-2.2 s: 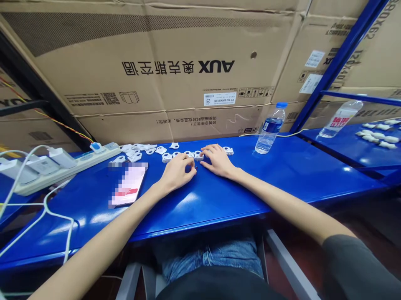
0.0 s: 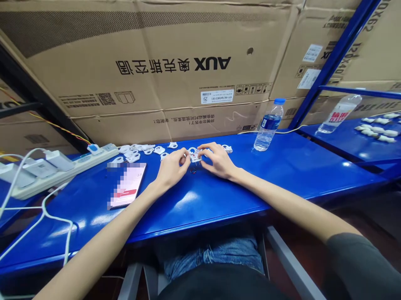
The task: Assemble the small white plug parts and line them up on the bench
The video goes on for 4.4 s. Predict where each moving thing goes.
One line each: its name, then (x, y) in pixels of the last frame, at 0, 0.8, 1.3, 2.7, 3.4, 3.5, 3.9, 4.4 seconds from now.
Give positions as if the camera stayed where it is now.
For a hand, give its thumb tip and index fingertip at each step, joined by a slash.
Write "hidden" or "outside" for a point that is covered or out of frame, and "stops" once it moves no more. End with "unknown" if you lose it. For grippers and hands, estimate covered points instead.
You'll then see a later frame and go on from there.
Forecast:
left hand: (189, 157)/(189, 161) (191, 155)/(189, 160) (191, 163)/(190, 166) (193, 171)/(194, 169) (187, 161)/(189, 161) (184, 156)/(188, 155) (182, 149)/(183, 150) (183, 150)/(185, 151)
right hand: (202, 160)/(198, 158) (202, 158)/(198, 156) (206, 155)/(203, 153) (203, 156)/(201, 153) (188, 156)/(188, 155) (191, 155)/(189, 153) stops

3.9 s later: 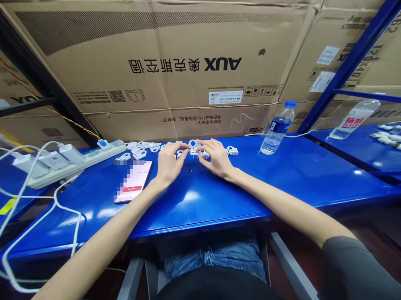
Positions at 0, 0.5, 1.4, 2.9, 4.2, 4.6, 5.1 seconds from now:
small white plug part: (180, 153) (180, 153) (180, 153) (180, 153) (196, 147) (194, 150) (192, 150)
left hand: (188, 149)/(190, 149) (189, 149)/(191, 150) (187, 148)/(190, 144) (185, 172)/(187, 171) (185, 167)/(188, 168) (190, 178)/(190, 179) (187, 153)/(187, 153)

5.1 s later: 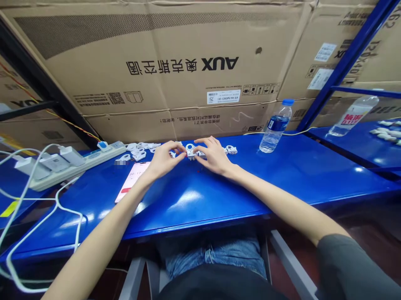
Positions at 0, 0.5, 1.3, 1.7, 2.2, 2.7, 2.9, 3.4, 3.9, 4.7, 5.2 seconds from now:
small white plug part: (190, 150) (188, 154) (188, 152) (187, 150) (188, 149) (187, 148) (184, 148) (180, 154) stops
small white plug part: (172, 154) (172, 154) (172, 154) (172, 154) (172, 154) (172, 154) (172, 154) (172, 154) (172, 154) (179, 143) (187, 154)
left hand: (186, 153)/(186, 153) (184, 149)/(184, 149) (188, 152)/(185, 152) (186, 150)/(184, 150) (183, 149)/(185, 150) (184, 151)/(185, 151) (195, 168)/(192, 167) (196, 174)/(196, 174) (189, 175)/(189, 177) (175, 141)/(177, 140) (185, 150)/(181, 149)
right hand: (196, 155)/(194, 153) (193, 158)/(191, 157) (192, 158)/(189, 156) (191, 156)/(189, 155) (192, 155)/(189, 153) (192, 153)/(190, 152) (189, 151)/(187, 150) (183, 156)/(183, 155) (180, 156)/(178, 152) (185, 150)/(182, 147) (193, 161)/(191, 158)

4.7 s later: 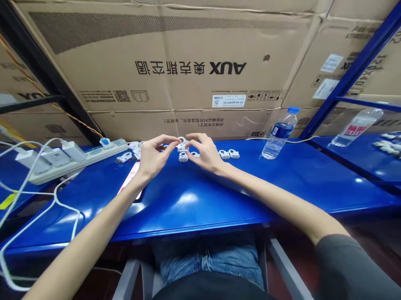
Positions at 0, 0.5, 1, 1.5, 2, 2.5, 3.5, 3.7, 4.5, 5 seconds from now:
small white plug part: (182, 144) (190, 156) (190, 154) (189, 154) (180, 149) (176, 156) stops
left hand: (179, 142)/(180, 141) (188, 152)/(184, 151) (187, 155)/(186, 154) (186, 155)/(186, 155) (169, 150)/(170, 147) (167, 152)/(164, 146) (193, 169)/(188, 159) (199, 174)/(194, 161) (201, 191)/(194, 174) (157, 173)/(158, 150)
right hand: (188, 151)/(185, 149) (196, 163)/(193, 161) (195, 161)/(192, 160) (194, 161)/(192, 159) (183, 154)/(183, 153) (174, 158)/(175, 158) (206, 169)/(207, 155) (214, 170)/(218, 153) (212, 186)/(217, 171) (277, 172)/(265, 150)

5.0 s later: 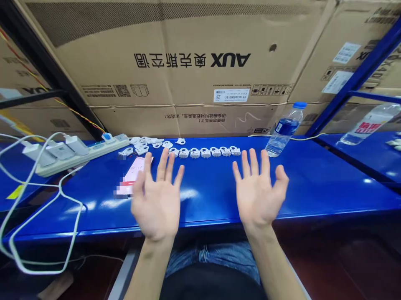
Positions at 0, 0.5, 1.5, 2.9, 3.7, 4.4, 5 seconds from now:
left hand: (152, 170)/(154, 147) (163, 182)/(173, 164) (200, 191)/(192, 174) (198, 190)/(189, 174) (190, 184)/(171, 163) (202, 164)/(202, 157) (202, 162)/(201, 154)
right hand: (277, 171)/(266, 148) (248, 181)/(233, 162) (209, 191)/(215, 172) unknown

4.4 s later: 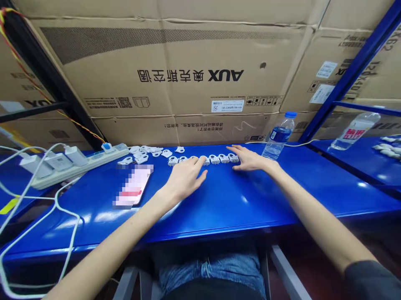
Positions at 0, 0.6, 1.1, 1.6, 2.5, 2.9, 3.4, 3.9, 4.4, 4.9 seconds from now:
small white plug part: (233, 157) (233, 158) (212, 160) (207, 166) (235, 158) stops
small white plug part: (224, 158) (224, 158) (224, 158) (224, 158) (224, 158) (224, 158) (224, 158) (223, 159) (219, 157) (206, 163)
left hand: (203, 172)/(203, 165) (202, 170)/(202, 162) (202, 166)/(202, 162) (202, 166)/(201, 169) (203, 177)/(203, 178) (203, 179)/(202, 180) (202, 176)/(201, 178) (202, 175)/(201, 176) (201, 171)/(202, 170) (201, 167)/(200, 164)
right hand: (234, 168)/(228, 147) (234, 164)/(227, 151) (213, 170)/(205, 147) (208, 176)/(199, 155) (234, 164)/(227, 151) (231, 164)/(226, 151) (226, 165)/(221, 152) (227, 162)/(222, 153) (225, 162)/(222, 152) (213, 169)/(207, 162)

